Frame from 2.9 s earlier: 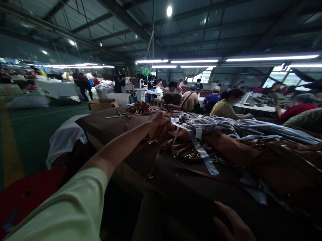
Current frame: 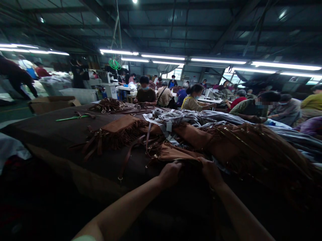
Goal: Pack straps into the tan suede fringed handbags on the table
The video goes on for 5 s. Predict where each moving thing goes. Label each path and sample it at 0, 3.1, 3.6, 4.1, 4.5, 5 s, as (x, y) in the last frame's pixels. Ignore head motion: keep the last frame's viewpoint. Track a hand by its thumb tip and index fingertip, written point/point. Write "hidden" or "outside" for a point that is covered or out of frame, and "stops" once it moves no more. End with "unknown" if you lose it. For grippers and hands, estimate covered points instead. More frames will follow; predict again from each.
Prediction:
bundle of white plastic tag fasteners: hidden hidden hidden outside (263, 211) (244, 190)

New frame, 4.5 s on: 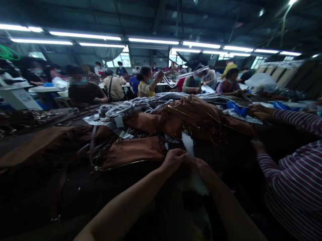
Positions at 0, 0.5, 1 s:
bundle of white plastic tag fasteners: (194, 163) (184, 153) (191, 149)
left hand: (191, 155)/(190, 157) (183, 146)/(181, 149) (178, 147)/(180, 147)
right hand: (186, 160)/(189, 167) (177, 151)/(181, 156) (184, 147)/(188, 151)

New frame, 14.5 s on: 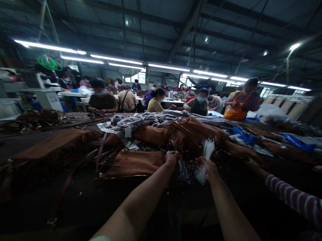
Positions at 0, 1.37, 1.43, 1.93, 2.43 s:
bundle of white plastic tag fasteners: (205, 161) (192, 164) (192, 165) (203, 161) (201, 161)
left hand: (182, 152)/(182, 155) (190, 158)/(188, 160) (189, 158)/(187, 160) (183, 153)/(183, 158) (181, 149)/(181, 155)
right hand: (196, 156)/(198, 158) (185, 163)/(186, 165) (185, 162)/(186, 165) (194, 156)/(195, 158) (194, 157)/(193, 158)

